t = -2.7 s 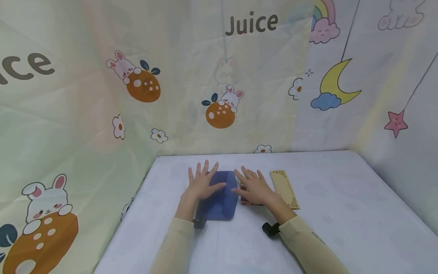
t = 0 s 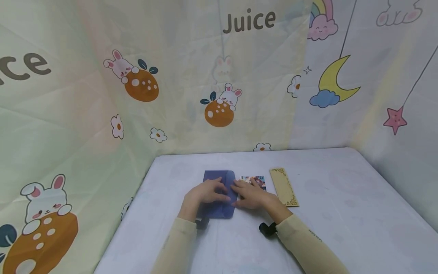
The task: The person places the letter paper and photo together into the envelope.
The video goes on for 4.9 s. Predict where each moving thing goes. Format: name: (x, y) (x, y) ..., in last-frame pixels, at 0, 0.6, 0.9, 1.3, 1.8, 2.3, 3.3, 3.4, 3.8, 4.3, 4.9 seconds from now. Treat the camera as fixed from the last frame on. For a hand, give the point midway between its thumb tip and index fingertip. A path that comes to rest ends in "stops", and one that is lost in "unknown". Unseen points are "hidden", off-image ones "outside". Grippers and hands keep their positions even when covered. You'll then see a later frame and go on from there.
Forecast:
left hand: (230, 197) (227, 193) (224, 194) (221, 200) (219, 200) stops

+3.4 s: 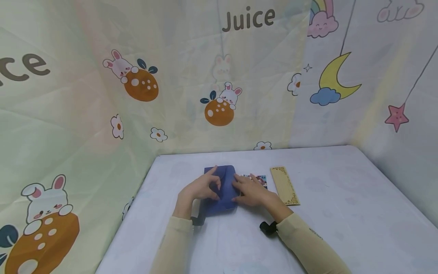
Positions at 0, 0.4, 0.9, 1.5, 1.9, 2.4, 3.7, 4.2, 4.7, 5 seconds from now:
colorful animal photo: (255, 187) (255, 187) (255, 187) (255, 188) (253, 188) (252, 181) (244, 163) (240, 169) (239, 176) (237, 180)
right hand: (233, 192) (242, 181) (252, 185) (251, 187) (254, 180) (254, 172) (252, 163) (247, 168) (245, 174) (243, 178)

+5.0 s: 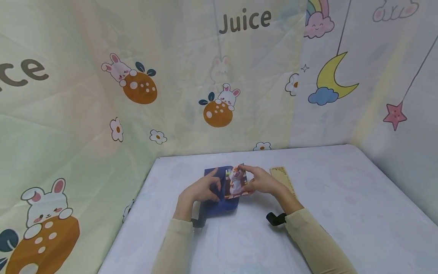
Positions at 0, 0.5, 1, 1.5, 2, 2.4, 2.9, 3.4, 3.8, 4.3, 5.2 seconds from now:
colorful animal photo: (236, 181) (233, 183) (230, 183) (228, 185) (226, 188) stops
right hand: (242, 179) (237, 181) (233, 182) (229, 183) (227, 184) (225, 187) (225, 188) (226, 190) (226, 190) (228, 189) (240, 169)

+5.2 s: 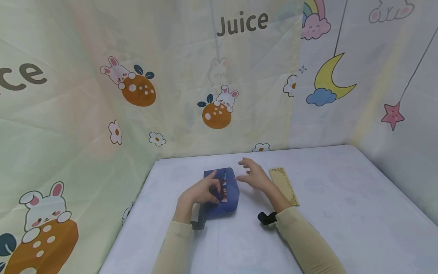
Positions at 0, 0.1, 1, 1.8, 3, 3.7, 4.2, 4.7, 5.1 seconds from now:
folded tan letter paper: (284, 187) (284, 187) (284, 187) (284, 187) (281, 188) (281, 187) (281, 187) (277, 186) (273, 175)
right hand: (239, 170) (241, 169) (256, 165) (266, 167) (275, 171) (276, 172) (277, 173) (274, 170) (275, 165)

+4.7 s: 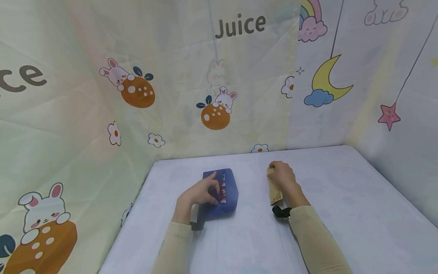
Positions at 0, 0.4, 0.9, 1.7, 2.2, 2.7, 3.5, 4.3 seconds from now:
folded tan letter paper: (275, 186) (272, 176) (265, 172) (257, 169) (253, 168) (248, 169) (234, 180) (231, 187)
right hand: (272, 171) (273, 166) (267, 161) (261, 161) (258, 161) (254, 162) (238, 173) (234, 180)

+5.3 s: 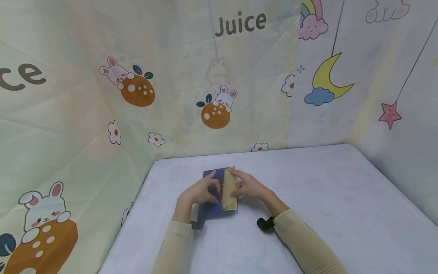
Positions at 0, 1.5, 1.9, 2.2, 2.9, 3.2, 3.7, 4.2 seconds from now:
right hand: (232, 183) (227, 187) (226, 188) (226, 190) (227, 189) (227, 187) (226, 189) (224, 192)

